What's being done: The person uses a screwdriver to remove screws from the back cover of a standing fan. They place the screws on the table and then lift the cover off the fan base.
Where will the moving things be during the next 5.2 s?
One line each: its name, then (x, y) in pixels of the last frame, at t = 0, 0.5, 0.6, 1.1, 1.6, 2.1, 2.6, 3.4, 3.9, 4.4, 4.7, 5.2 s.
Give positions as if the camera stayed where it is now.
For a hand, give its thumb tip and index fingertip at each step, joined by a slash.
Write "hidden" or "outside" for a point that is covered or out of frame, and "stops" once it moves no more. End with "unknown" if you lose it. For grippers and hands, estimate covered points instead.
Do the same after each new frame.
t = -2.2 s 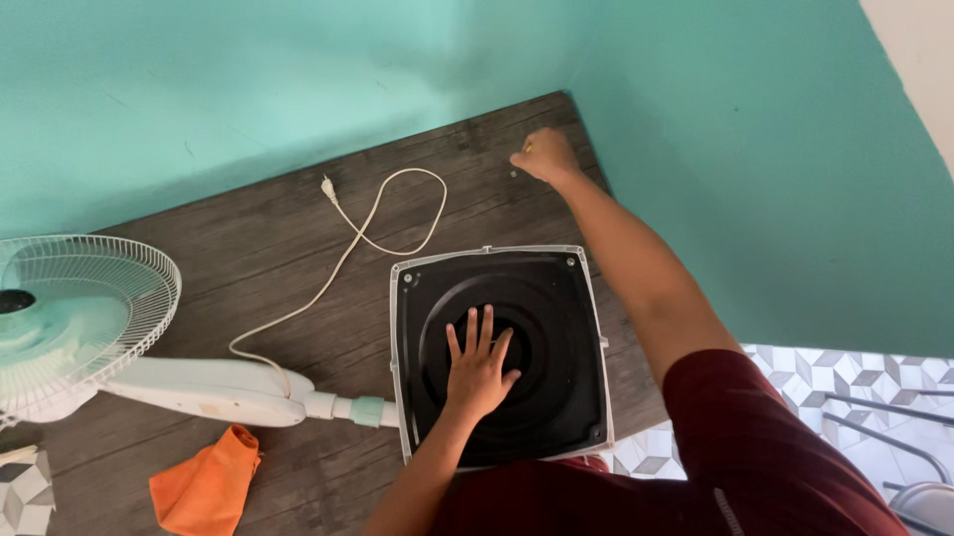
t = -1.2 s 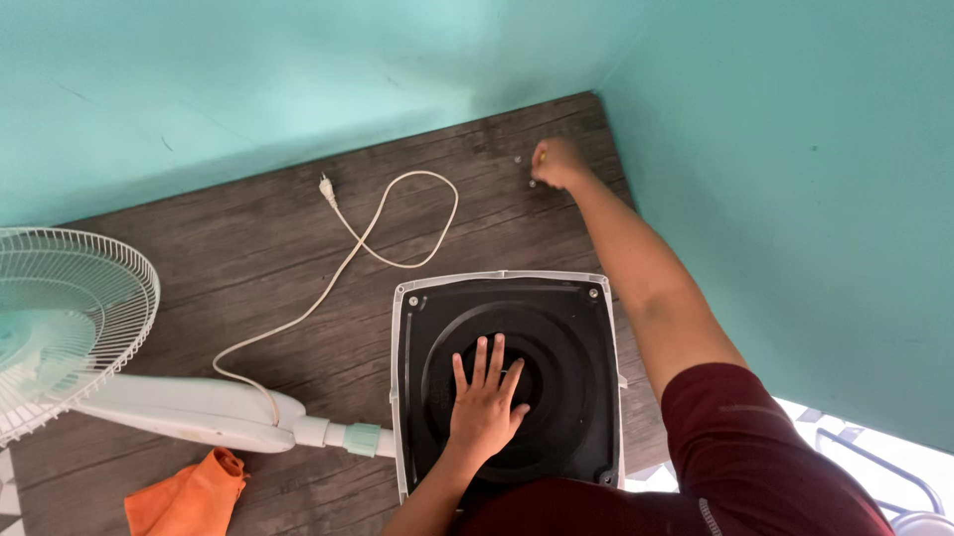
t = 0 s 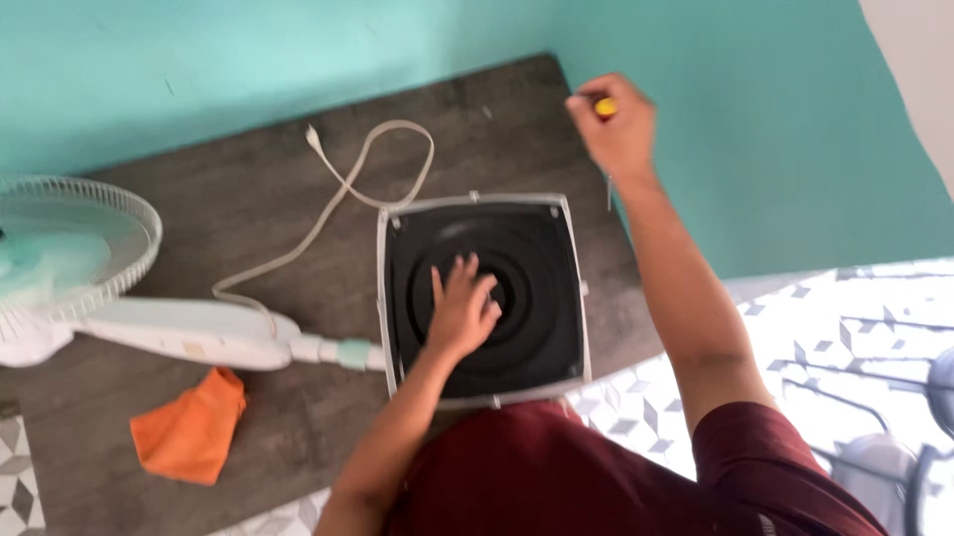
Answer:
red screwdriver with yellow cap: (604, 119) (602, 317) (596, 318) (589, 316) (569, 376) (642, 419) (693, 518) (652, 481) (648, 481) (649, 478) (648, 476) (652, 486)
left hand: (494, 309)/(489, 279) (382, 373)/(355, 355) (389, 384)/(380, 376) (376, 365)/(372, 364) (426, 391)/(406, 376) (515, 416)/(521, 357) (526, 403)/(553, 348) (523, 394)/(563, 347) stops
right hand: (571, 101)/(582, 96) (576, 323)/(598, 306) (572, 316)/(597, 288) (572, 324)/(579, 287) (550, 388)/(551, 352) (613, 424)/(625, 422) (733, 497)/(722, 508) (670, 449)/(669, 463) (669, 450)/(667, 463) (675, 447)/(670, 460) (674, 445)/(669, 458) (639, 476)/(641, 485)

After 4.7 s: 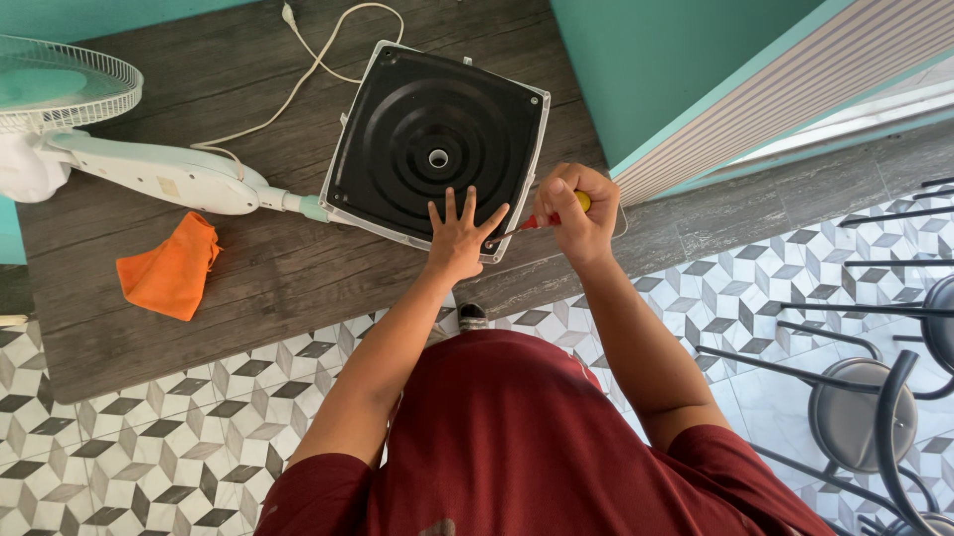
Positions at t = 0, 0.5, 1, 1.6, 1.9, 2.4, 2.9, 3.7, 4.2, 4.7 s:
red screwdriver with yellow cap: (538, 220) (535, 215) (512, 215) (515, 212) (508, 209) (520, 224) (539, 248) (578, 289) (577, 285) (563, 258)
right hand: (556, 180)/(559, 206) (521, 198)/(529, 221) (505, 210)/(510, 194) (503, 226)/(508, 212) (503, 214)/(476, 197) (532, 226)/(514, 206) (495, 245)/(497, 246) (523, 262)/(517, 250) (519, 260)/(515, 250) (509, 250)/(505, 244)

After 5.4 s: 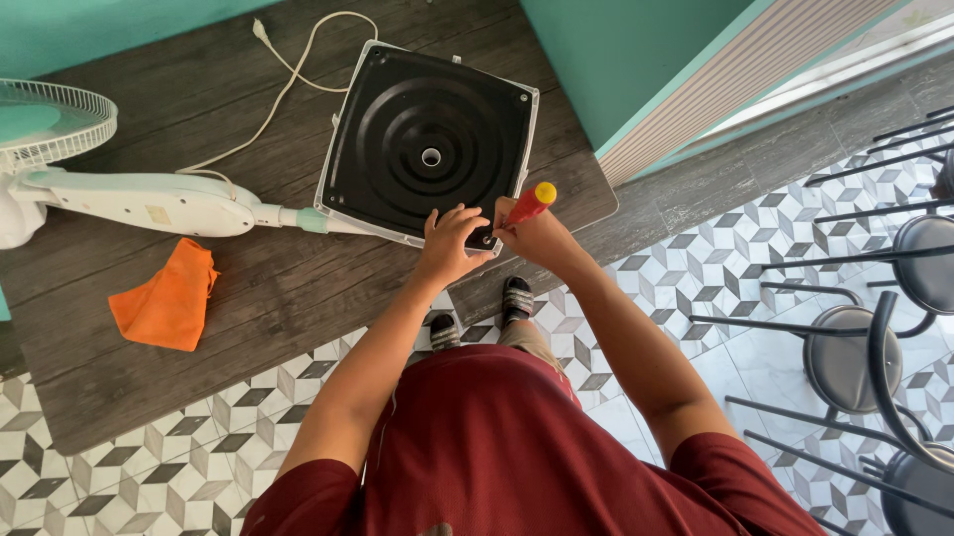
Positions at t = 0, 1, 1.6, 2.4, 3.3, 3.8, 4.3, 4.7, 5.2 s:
red screwdriver with yellow cap: (522, 211) (514, 210) (500, 206) (494, 199) (513, 190) (513, 186) (519, 184) (533, 178) (564, 184)
left hand: (487, 256)/(484, 227) (498, 254)/(492, 226) (423, 242)/(450, 190) (422, 237)/(451, 188) (419, 244)/(450, 188) (424, 244)/(448, 186) (422, 240)/(448, 186) (422, 241)/(446, 184) (457, 237)/(477, 183)
right hand: (497, 235)/(503, 226) (529, 193)/(515, 182) (498, 209)/(499, 185) (473, 209)/(478, 178) (514, 183)/(509, 158) (520, 184)/(503, 153) (518, 181)/(521, 148) (520, 176)/(537, 148) (557, 171)/(564, 145)

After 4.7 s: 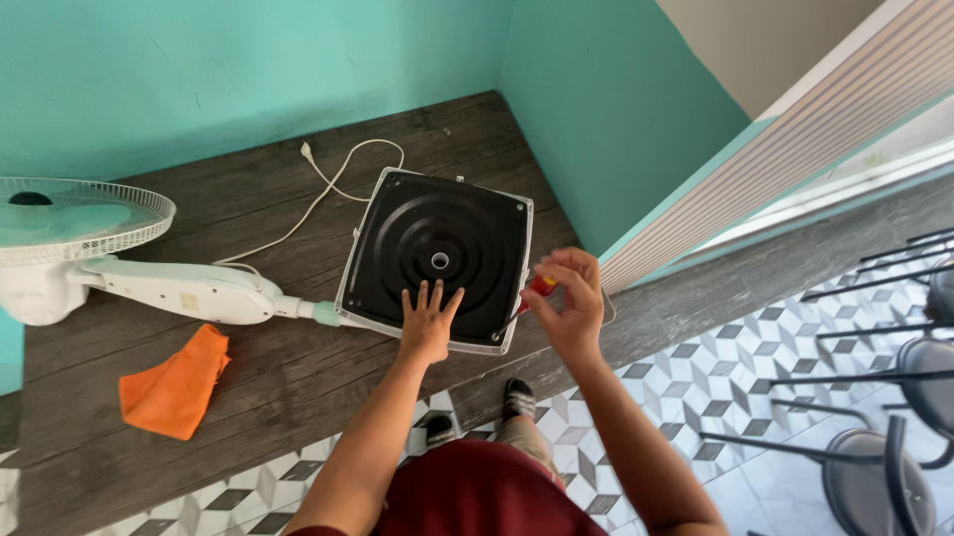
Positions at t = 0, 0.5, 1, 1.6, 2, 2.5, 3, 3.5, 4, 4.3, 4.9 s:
red screwdriver with yellow cap: (532, 295) (560, 302) (530, 307) (534, 314) (536, 321) (540, 315) stops
left hand: (434, 342)/(460, 290) (468, 339)/(488, 290) (438, 338)/(465, 290) stops
right hand: (521, 293)/(535, 270) (554, 289)/(559, 269) (535, 305)/(530, 287) (535, 312)/(533, 300) (549, 323)/(540, 296) (549, 320)/(546, 296) (541, 308)/(548, 291) (539, 305)/(544, 289) (536, 301)/(542, 288) (550, 306)/(545, 283) (552, 316)/(544, 293)

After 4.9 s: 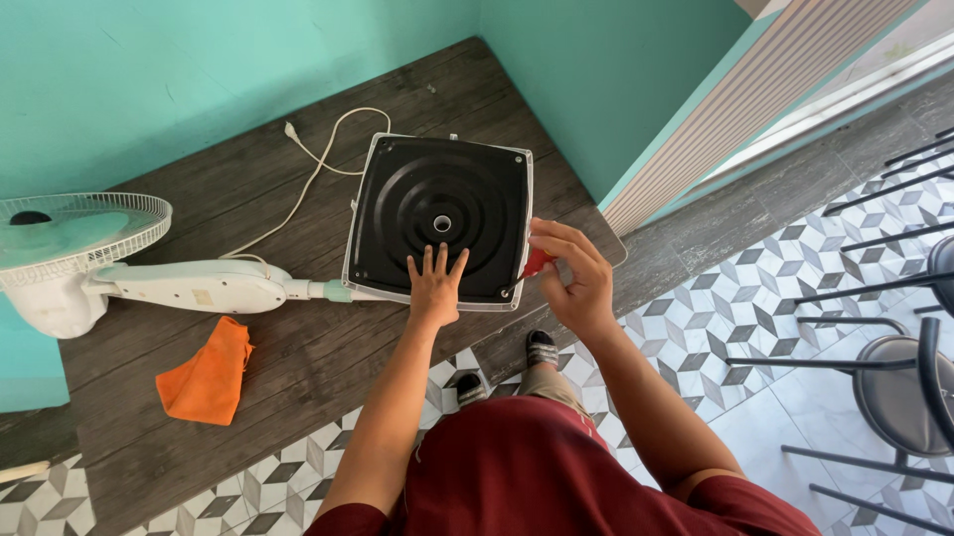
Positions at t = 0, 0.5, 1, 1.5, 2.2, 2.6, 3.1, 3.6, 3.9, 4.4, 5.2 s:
red screwdriver with yellow cap: (534, 264) (534, 258) (536, 249) (533, 254) (540, 253) (542, 253) (556, 252) (545, 245) (541, 248) (528, 260) (536, 262)
left hand: (446, 304)/(466, 250) (448, 303)/(463, 248) (449, 305)/(460, 251) (449, 306)/(461, 252) (448, 303)/(459, 250) (450, 305)/(459, 250) (499, 298)/(497, 261) (505, 289)/(506, 286) (501, 290)/(502, 287) (509, 293)/(503, 283) (505, 285)/(502, 288)
right hand: (545, 264)/(532, 240) (543, 258)/(529, 233) (543, 253)/(533, 228) (541, 254)/(527, 234) (527, 253)/(532, 223) (535, 258)/(543, 229) (566, 247)/(551, 219) (537, 245)/(551, 219) (554, 248)/(547, 215) (525, 265)/(522, 240) (530, 273)/(534, 245)

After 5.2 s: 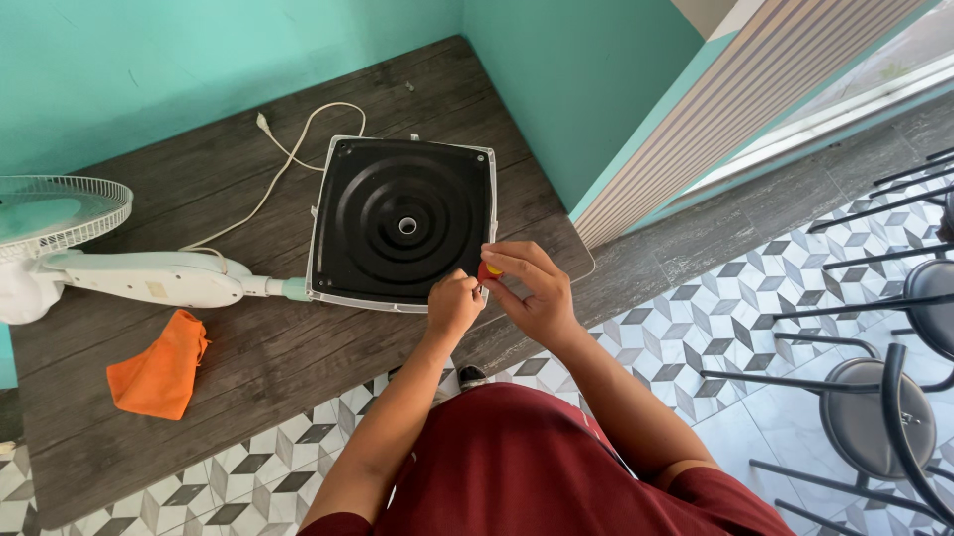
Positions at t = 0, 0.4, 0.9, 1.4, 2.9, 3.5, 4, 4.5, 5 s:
red screwdriver with yellow cap: (489, 271) (490, 275) (473, 280) (469, 286) (474, 275) (447, 235) (471, 163) (445, 121) (444, 112)
small silver screw: (477, 293) (475, 297) hidden hidden (443, 270) (413, 236) (434, 149) (437, 129) (439, 131)
left hand: (476, 288)/(473, 291) (473, 295)/(473, 293) (473, 295)/(473, 284) (480, 298)/(479, 282) (444, 275)/(439, 268) (423, 249)/(421, 235) (425, 277)/(415, 246) stops
right hand: (484, 282)/(486, 254) (501, 281)/(491, 253) (462, 290)/(459, 265) (456, 300)/(454, 272) (455, 280)/(450, 258) (424, 246)/(430, 242) (447, 156)/(446, 158) (442, 132)/(455, 131) (437, 117)/(450, 115)

